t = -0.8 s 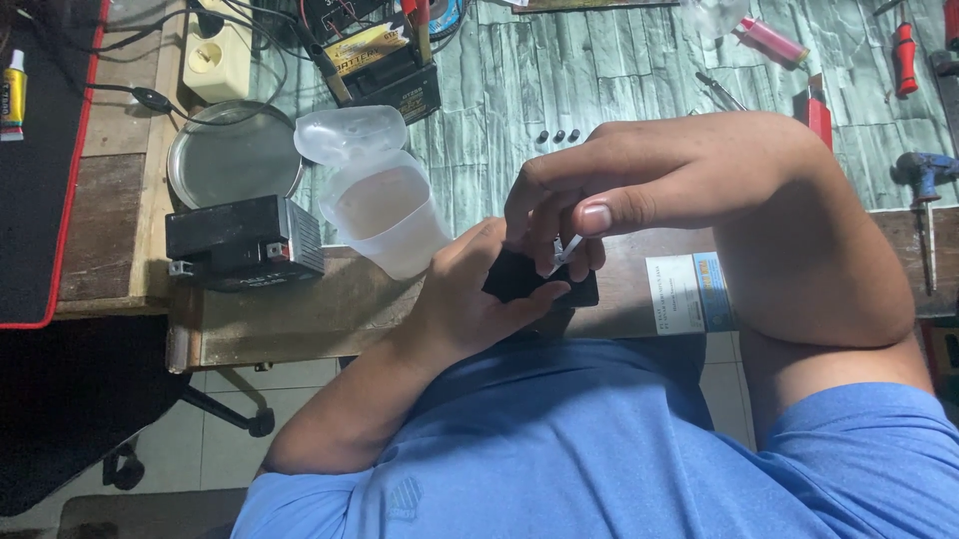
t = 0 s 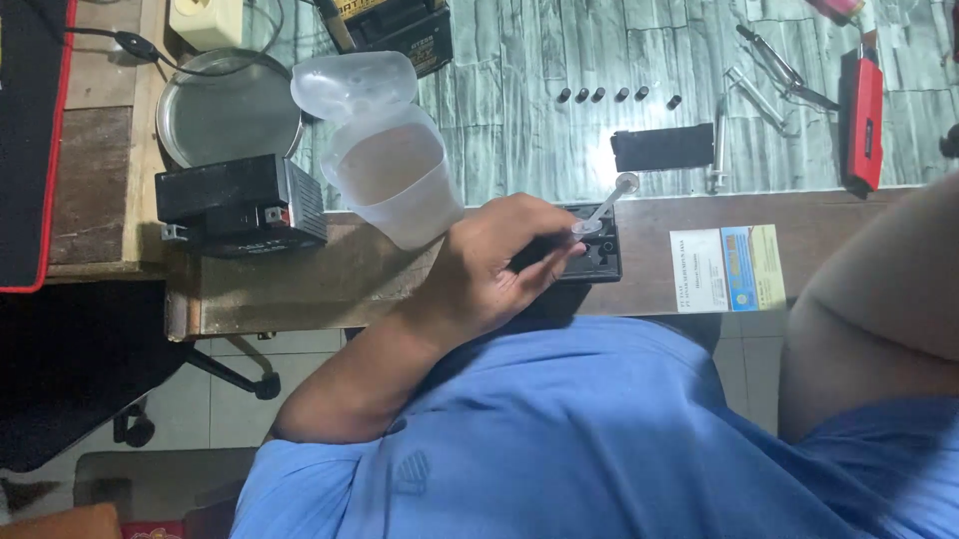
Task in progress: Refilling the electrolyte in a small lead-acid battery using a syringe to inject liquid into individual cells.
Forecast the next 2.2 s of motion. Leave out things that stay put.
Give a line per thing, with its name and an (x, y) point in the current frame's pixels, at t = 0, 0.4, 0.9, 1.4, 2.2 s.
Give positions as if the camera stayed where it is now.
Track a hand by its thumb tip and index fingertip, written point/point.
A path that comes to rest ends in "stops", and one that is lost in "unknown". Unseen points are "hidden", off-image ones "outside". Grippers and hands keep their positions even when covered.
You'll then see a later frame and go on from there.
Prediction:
left hand: (579, 243)/(586, 231) (583, 248)/(591, 237) (582, 248)/(589, 237) (583, 254)/(590, 239) (580, 256)/(559, 223)

